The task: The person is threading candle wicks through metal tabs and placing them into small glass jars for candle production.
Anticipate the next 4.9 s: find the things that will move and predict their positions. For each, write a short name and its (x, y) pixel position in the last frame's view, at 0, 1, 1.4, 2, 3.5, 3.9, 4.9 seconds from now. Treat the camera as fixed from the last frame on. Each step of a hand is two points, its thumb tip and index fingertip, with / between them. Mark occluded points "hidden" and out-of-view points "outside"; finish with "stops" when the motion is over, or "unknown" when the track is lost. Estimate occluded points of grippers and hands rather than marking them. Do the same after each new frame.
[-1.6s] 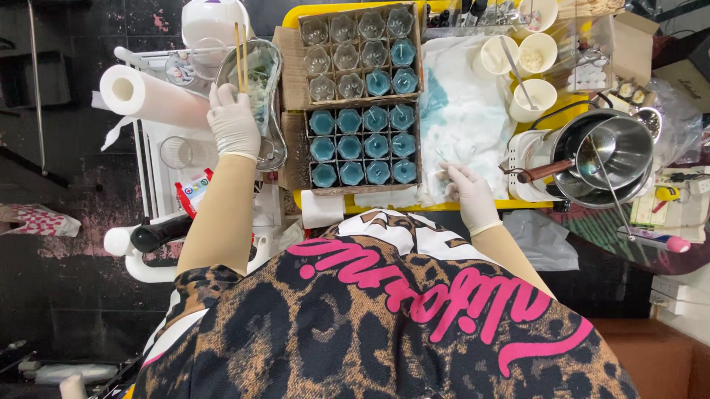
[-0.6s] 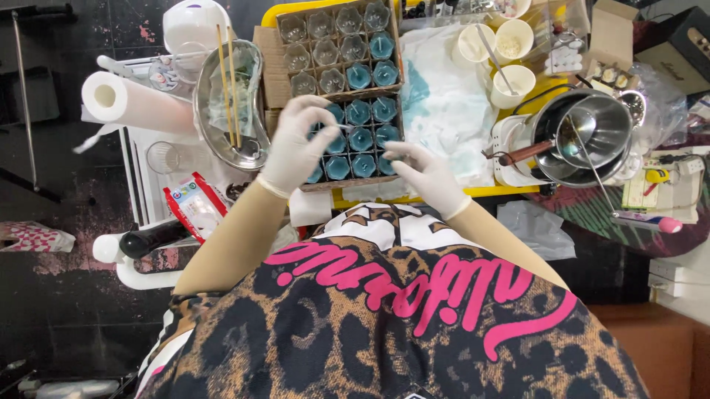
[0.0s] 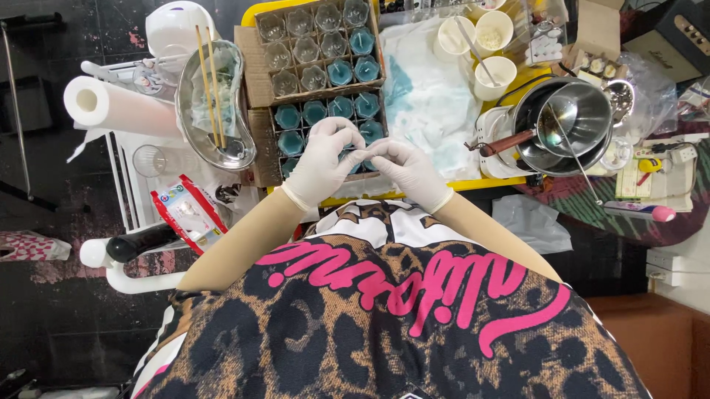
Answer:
short candle wick with metal tab: (367, 152) (362, 162) (365, 159) (360, 160) (314, 112) stops
left hand: (364, 156)/(360, 148) (362, 173)/(362, 140) (362, 166)/(357, 155) (355, 164)/(350, 157) (313, 112)/(307, 115) (310, 112)/(307, 113) (299, 115)/(286, 106)
right hand: (374, 160)/(366, 160) (376, 160)/(368, 161) (373, 165)/(366, 166) (365, 179)/(359, 164) (402, 167)/(401, 154) stops

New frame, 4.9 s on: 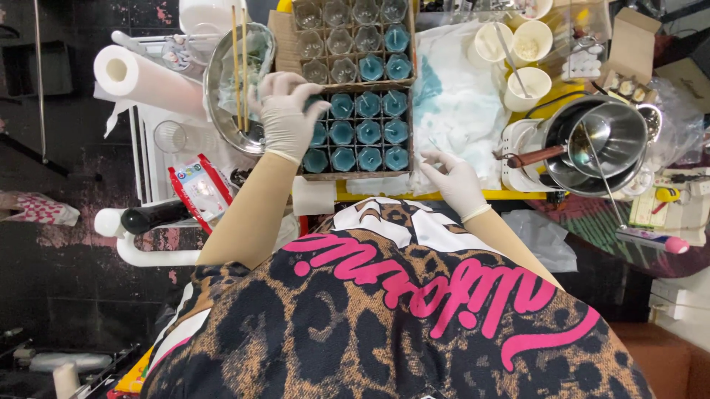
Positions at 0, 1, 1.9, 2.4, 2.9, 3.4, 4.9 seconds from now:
short candle wick with metal tab: hidden hidden hidden (308, 109) (396, 156) (409, 157) (622, 150)
left hand: (330, 107)/(318, 96) (229, 101)/(226, 102) (225, 96)/(222, 97) (305, 109)/(293, 113) (392, 153)/(381, 153) (399, 162)/(393, 161) (612, 143)/(617, 143)
right hand: (424, 168)/(422, 157) (424, 168)/(422, 159) (424, 168)/(422, 160) (416, 165)/(415, 152) (399, 165)/(388, 155) (412, 164)/(405, 157) (626, 155)/(622, 155)

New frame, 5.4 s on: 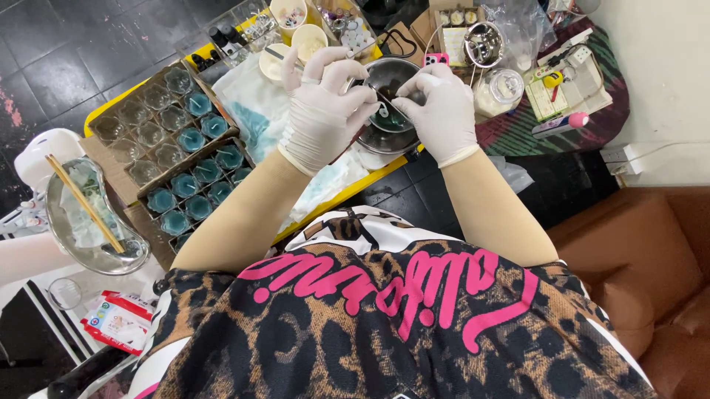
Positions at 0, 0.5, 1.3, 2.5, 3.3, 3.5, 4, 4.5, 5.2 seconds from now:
short candle wick with metal tab: (384, 106) (373, 109) (386, 95) (387, 91) (389, 86) (388, 85) (387, 90) (386, 90) (359, 95)
left hand: (367, 108)/(368, 105) (363, 105)/(360, 106) (378, 90)/(374, 86) (379, 88)/(385, 71) (380, 84)/(386, 69) (378, 84)/(384, 67) (378, 89)/(388, 67) (376, 87)/(384, 69) (350, 96)/(342, 93)
right hand: (394, 105)/(405, 99) (397, 116)/(400, 106) (394, 166)/(402, 122) (396, 182)/(401, 135) (419, 135)/(427, 93) (443, 104)/(445, 69) (426, 108)/(461, 51) (434, 117)/(458, 56) (463, 93)/(474, 61)

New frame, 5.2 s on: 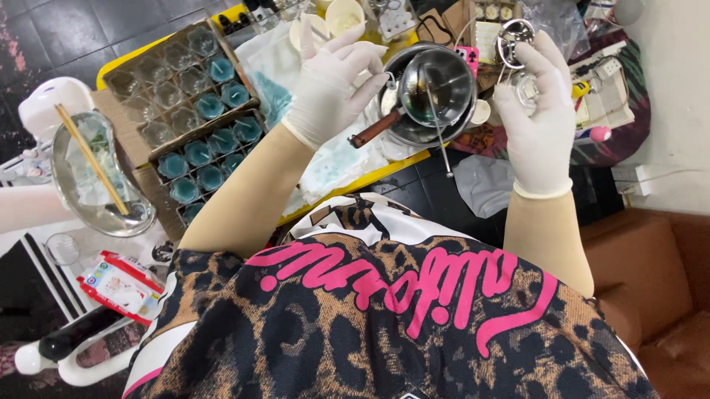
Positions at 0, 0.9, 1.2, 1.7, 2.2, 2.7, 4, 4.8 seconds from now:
short candle wick with metal tab: (390, 80) (264, 168) (240, 187) (224, 182) (225, 166) (226, 166) (226, 171) (230, 172)
left hand: (382, 80)/(374, 75) (240, 178)/(227, 182) (217, 198)/(208, 200) (208, 195)/(196, 195) (215, 172)/(209, 174) (218, 170)/(212, 176) (224, 183)/(213, 181) (135, 195)/(128, 189)
right hand: (499, 90)/(516, 58) (264, 188)/(263, 181) (239, 213)/(237, 206) (238, 196)/(222, 177) (279, 190)/(273, 176) (281, 189)/(277, 177) (281, 188)/(279, 177) (291, 177)/(288, 168)

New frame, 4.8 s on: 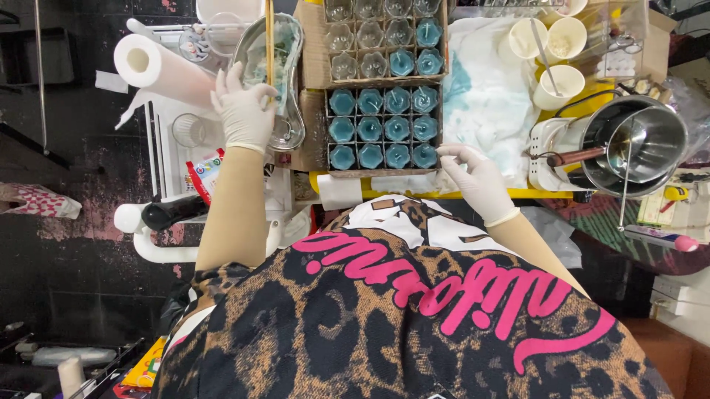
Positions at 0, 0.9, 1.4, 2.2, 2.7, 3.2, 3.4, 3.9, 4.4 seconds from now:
short candle wick with metal tab: hidden hidden (275, 92) (429, 160) (444, 160) (435, 158) (435, 159) (429, 174) (404, 178)
left hand: (275, 104)/(274, 97) (276, 105)/(275, 99) (276, 96)/(272, 94) (422, 161)/(422, 155) (437, 172)/(439, 150) (431, 168)/(430, 151) (427, 167)/(430, 155) (417, 186)/(421, 180) (395, 192)/(396, 190)
right hand: (444, 160)/(441, 152) (445, 163)/(440, 154) (446, 164)/(441, 155) (433, 172)/(422, 162) (454, 165)/(450, 164) (445, 164)/(448, 167) (439, 168)/(441, 170) (435, 170)/(436, 167) (414, 178)/(414, 171)

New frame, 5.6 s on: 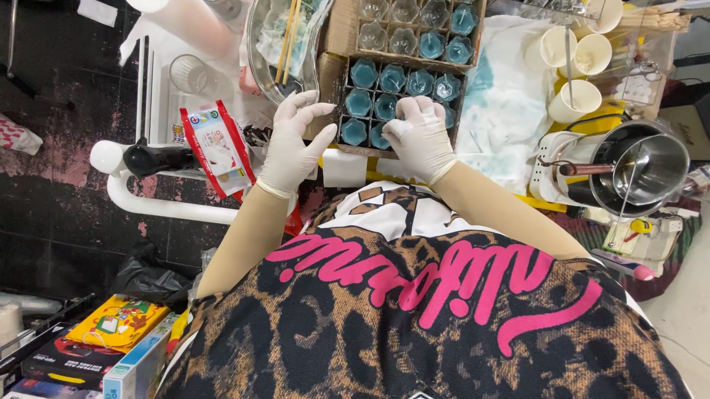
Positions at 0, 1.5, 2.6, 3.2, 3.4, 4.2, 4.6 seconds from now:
short candle wick with metal tab: hidden hidden hidden (268, 10) (322, 51) (407, 127) (403, 134)
left hand: (333, 132)/(330, 110) (282, 70)/(276, 56) (278, 43)/(277, 31) (272, 22)/(266, 22) (320, 53)/(311, 51) (402, 135)/(398, 129) (399, 139)/(396, 134)
right hand: (387, 140)/(389, 137) (394, 141)/(394, 133) (401, 145)/(404, 133) (409, 136)/(410, 128) (410, 129)/(410, 121) (409, 133)/(412, 123) (401, 144)/(406, 134)

